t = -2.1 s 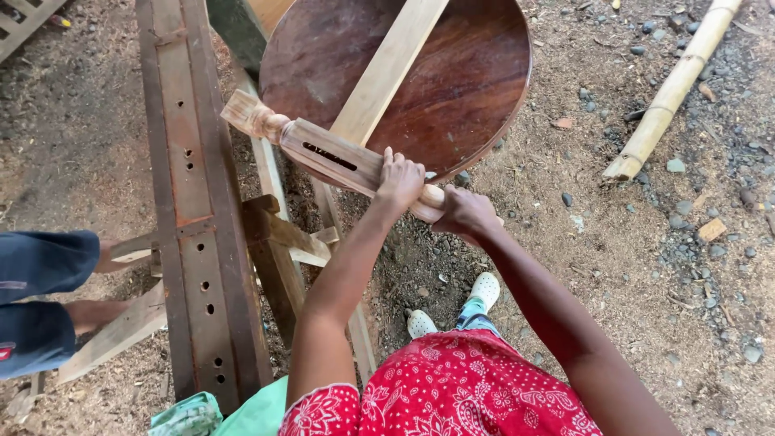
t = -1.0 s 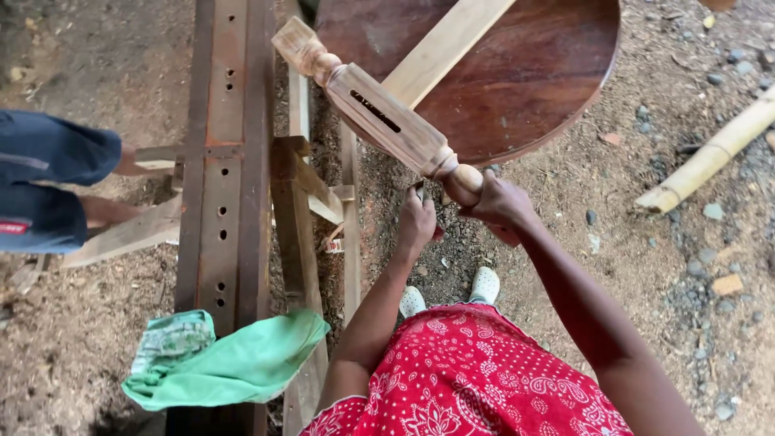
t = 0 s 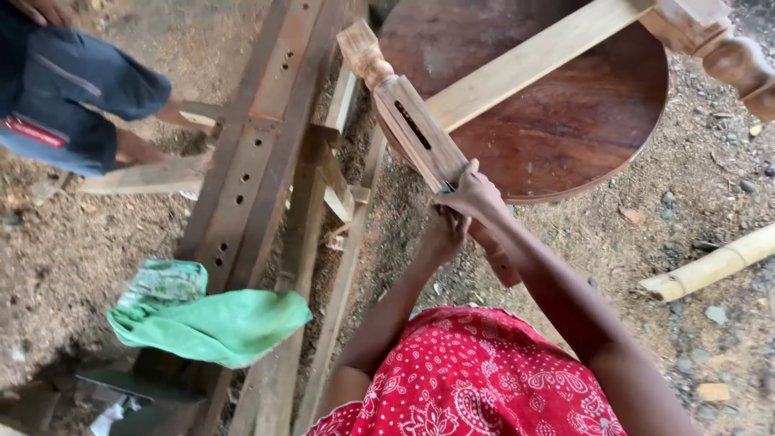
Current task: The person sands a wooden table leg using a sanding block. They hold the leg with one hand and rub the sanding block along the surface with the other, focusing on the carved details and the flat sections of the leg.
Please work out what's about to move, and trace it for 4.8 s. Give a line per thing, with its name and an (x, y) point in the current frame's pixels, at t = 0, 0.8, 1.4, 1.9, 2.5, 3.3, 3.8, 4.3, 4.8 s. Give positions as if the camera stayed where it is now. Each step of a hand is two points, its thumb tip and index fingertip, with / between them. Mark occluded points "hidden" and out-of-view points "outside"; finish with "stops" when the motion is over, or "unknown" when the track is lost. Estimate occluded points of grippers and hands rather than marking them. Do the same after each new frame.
folded gray sandpaper: (447, 190) (449, 197) (451, 203) (452, 205) (443, 205) (458, 205) (463, 214) (452, 209) (449, 205)
left hand: (465, 216)/(452, 196) (447, 220)/(462, 209) (442, 225)/(452, 224) (435, 223)/(450, 227) (429, 224)/(448, 233) (436, 227)/(450, 233) (435, 229)/(448, 235) stops
right hand: (439, 199)/(482, 158) (459, 196)/(486, 162) (448, 206)/(490, 157) (441, 214)/(483, 149) (446, 203)/(474, 148) (444, 213)/(496, 155) (449, 212)/(491, 161) (443, 215)/(488, 157) (458, 209)/(491, 159)

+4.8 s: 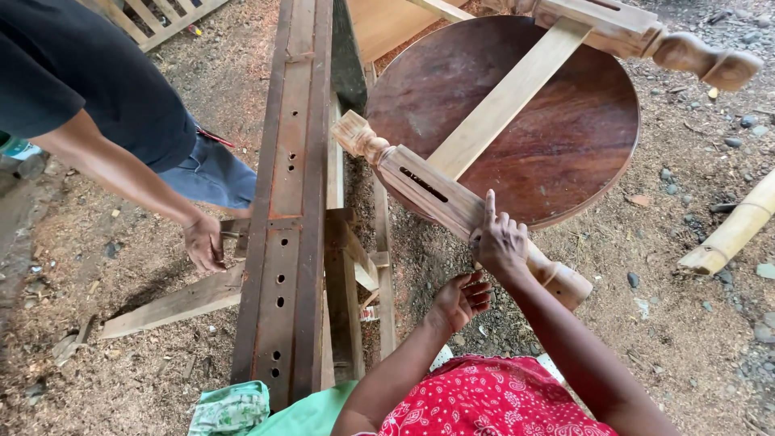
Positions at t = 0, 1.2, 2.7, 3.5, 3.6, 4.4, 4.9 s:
folded gray sandpaper: (476, 243) (474, 252) (495, 200) (486, 207) (488, 203) (459, 246) (457, 254)
left hand: (468, 274)/(483, 274) (485, 251)/(483, 249) (486, 201)/(483, 201) (476, 218)/(474, 216) (484, 213)/(476, 215) (463, 244)/(460, 236) (460, 253)/(461, 247)
right hand: (485, 244)/(498, 189) (489, 240)/(494, 210) (493, 273)/(516, 248) (496, 272)/(520, 250) (496, 271)/(519, 247) (498, 273)/(525, 249) (499, 274)/(525, 255)

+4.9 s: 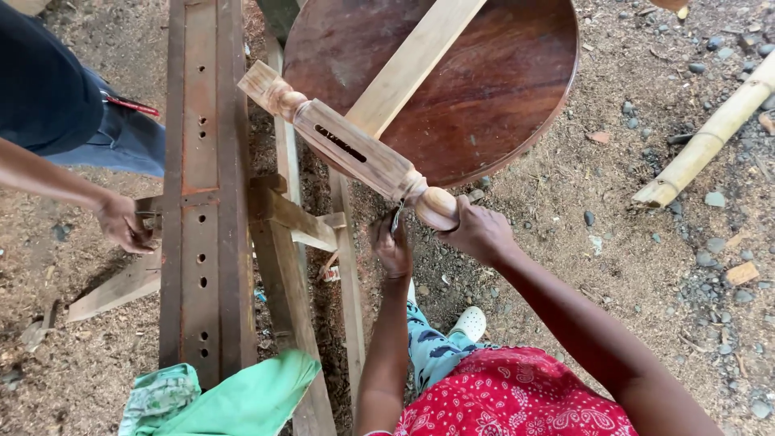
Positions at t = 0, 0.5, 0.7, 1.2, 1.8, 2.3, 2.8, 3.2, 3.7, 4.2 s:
folded gray sandpaper: (396, 218) (400, 219) (403, 207) (400, 215) (403, 220) (403, 223) (395, 239) (453, 229) (469, 241) hidden
left hand: (400, 217)/(399, 210) (403, 213)/(403, 207) (401, 208)/(395, 201) (399, 216)/(397, 202) (406, 214)/(407, 206) (407, 216)/(407, 212) (401, 246)/(390, 236) (455, 233)/(453, 216) (463, 258)/(465, 232) (496, 215)/(478, 208)
right hand: (434, 238)/(463, 215) (435, 238)/(459, 211) (433, 239)/(461, 213) (436, 237)/(462, 216) (441, 236)/(465, 214) (440, 241)/(465, 224) (483, 231)/(461, 240) (475, 247)/(472, 225) (482, 235)/(474, 233) (495, 221)/(491, 222)

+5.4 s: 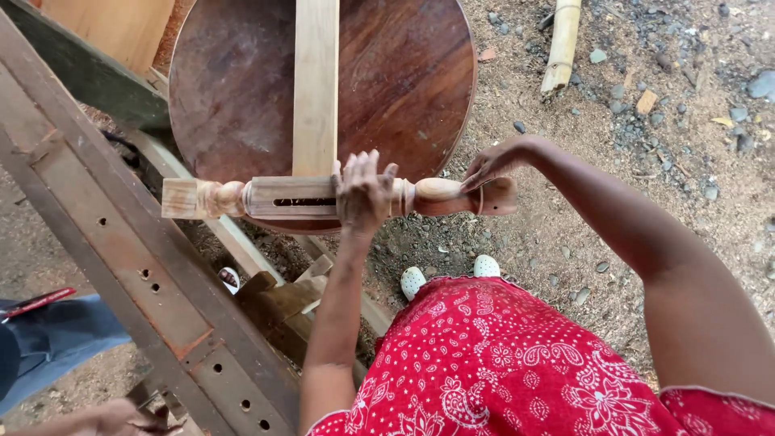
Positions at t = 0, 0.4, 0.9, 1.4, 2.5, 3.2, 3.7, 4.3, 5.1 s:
folded gray sandpaper: (475, 184) (470, 189) (477, 182) (485, 174) hidden hidden (482, 207) hidden hidden
left hand: (391, 163)/(370, 148) (382, 160)/(377, 163) (379, 160)/(374, 161) (377, 160)/(373, 162) (372, 162)/(370, 162) (378, 164)/(375, 169) (377, 164)/(373, 171) (378, 156)/(376, 160) (375, 158)/(374, 162)
right hand: (465, 192)/(467, 196) (468, 219)/(480, 195) (463, 217)/(470, 198) (462, 185)/(455, 217) (458, 185)/(462, 226) (463, 191)/(473, 188) (461, 223)/(462, 212) (459, 197)/(466, 232) (448, 188)/(459, 217)

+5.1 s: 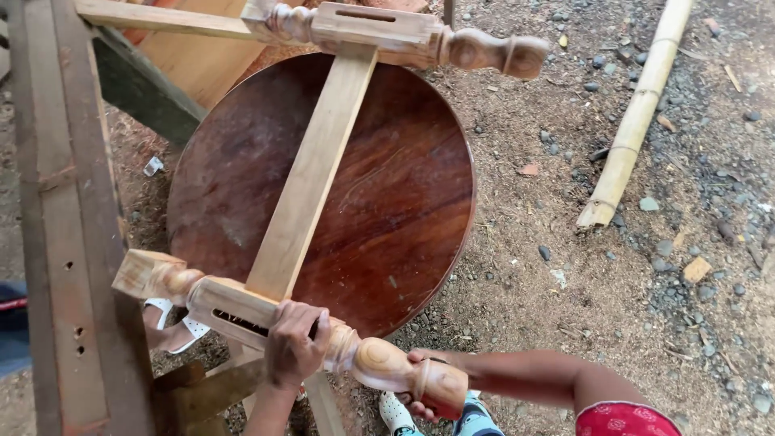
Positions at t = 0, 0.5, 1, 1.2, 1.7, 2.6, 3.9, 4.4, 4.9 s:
folded gray sandpaper: hidden hidden hidden (449, 357) hidden hidden (420, 386) (402, 338) (412, 334)
left hand: (324, 313)/(324, 313) (328, 310)/(326, 311) (336, 310)/(331, 310) (337, 312)/(329, 316) (344, 305)/(334, 317) (338, 295)/(326, 311) (410, 398)/(421, 415) (401, 343)/(410, 336) (401, 331)/(414, 333)
right hand: (413, 342)/(412, 385) (416, 354)/(413, 389) (428, 336)/(423, 377) (420, 372)/(409, 383) (424, 352)/(414, 317) (414, 345)/(408, 313) (442, 379)/(427, 346) (465, 371)/(463, 365) (425, 313)/(428, 307)

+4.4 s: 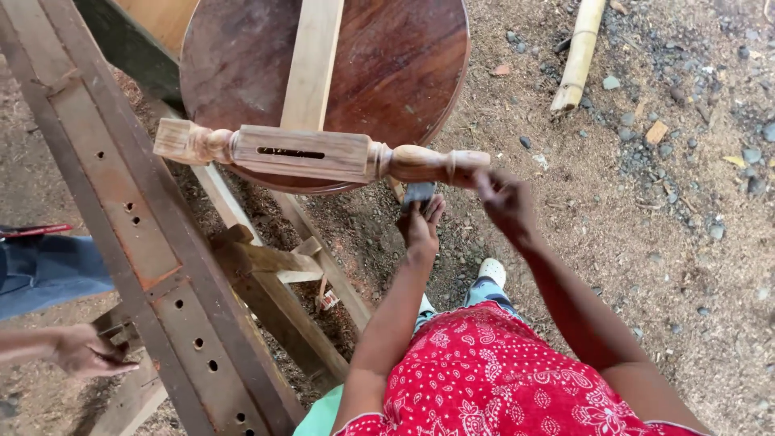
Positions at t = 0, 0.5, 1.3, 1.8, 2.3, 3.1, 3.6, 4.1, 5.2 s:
folded gray sandpaper: (418, 194) (427, 184) (438, 184) (438, 193) (438, 191) (438, 187) (445, 168) (453, 147) (428, 172)
left hand: (418, 196)/(424, 192) (417, 182)/(428, 183) (434, 180)/(434, 173) (420, 183)/(430, 165) (440, 173)/(439, 155) (449, 152)/(453, 170) (443, 162)/(453, 146) (438, 181)/(444, 130) (445, 144)/(439, 166)
right hand: (480, 178)/(477, 180) (439, 147)/(438, 156) (442, 148)/(441, 157) (449, 154)/(452, 141) (461, 133)/(470, 129) (472, 140)/(472, 122) (482, 142)/(482, 122) (484, 143)/(486, 124) (476, 143)/(475, 119)

